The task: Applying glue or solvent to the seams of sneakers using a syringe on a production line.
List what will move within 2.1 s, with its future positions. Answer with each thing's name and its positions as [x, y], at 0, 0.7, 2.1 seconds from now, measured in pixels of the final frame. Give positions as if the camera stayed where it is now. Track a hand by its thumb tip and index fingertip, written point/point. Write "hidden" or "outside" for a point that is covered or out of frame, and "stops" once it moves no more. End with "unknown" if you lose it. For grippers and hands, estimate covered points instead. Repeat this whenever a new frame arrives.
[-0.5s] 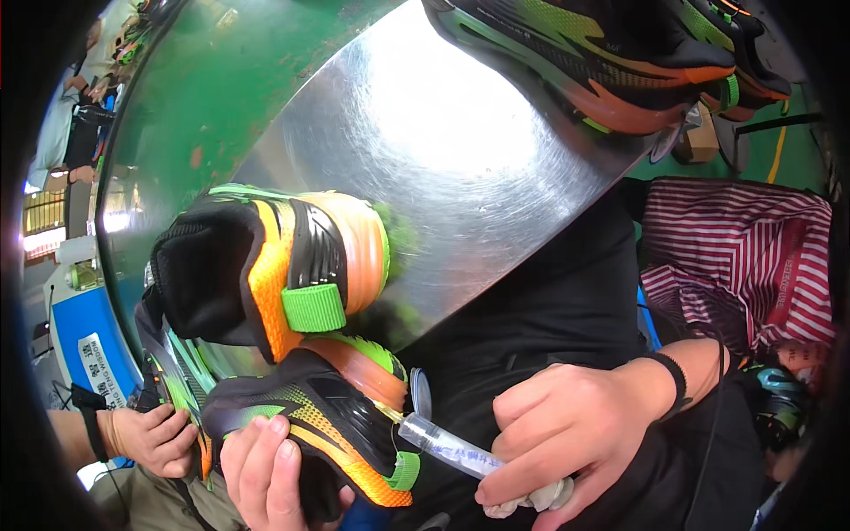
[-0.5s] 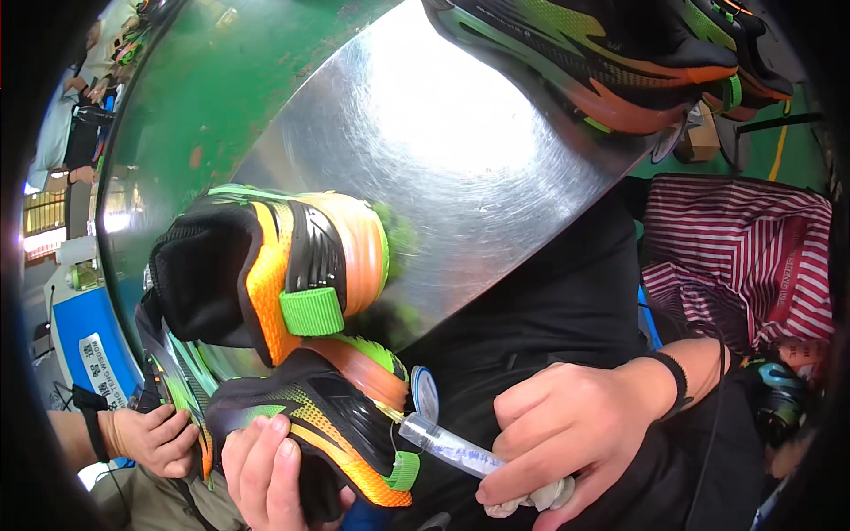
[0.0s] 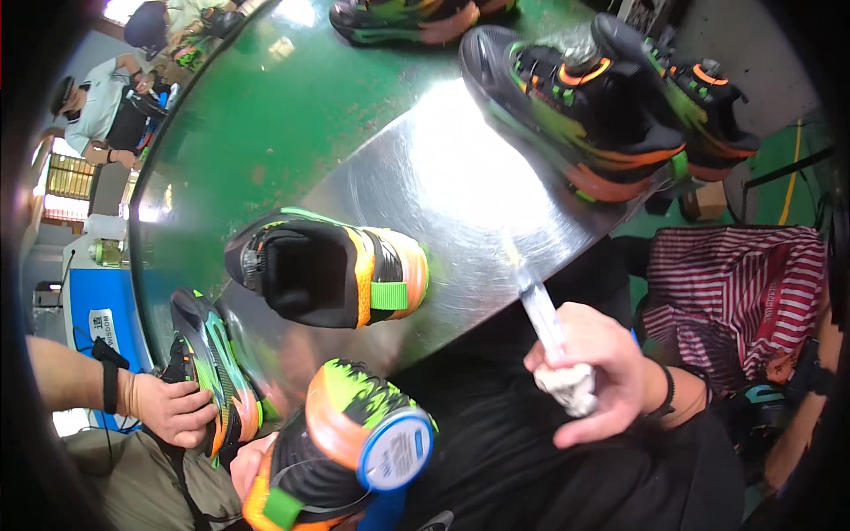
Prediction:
black, orange and green sneaker with round tag: [332, 449] [403, 371] [399, 448]
clear plastic syringe: [539, 309] [485, 246] [439, 337]
crumpled white cloth: [567, 386] [465, 319] [425, 389]
left hand: [341, 496]/[275, 460] [456, 442]/[429, 357] [358, 506]/[340, 369]
right hand: [550, 442]/[542, 360] [446, 404]/[474, 243] [417, 492]/[438, 330]

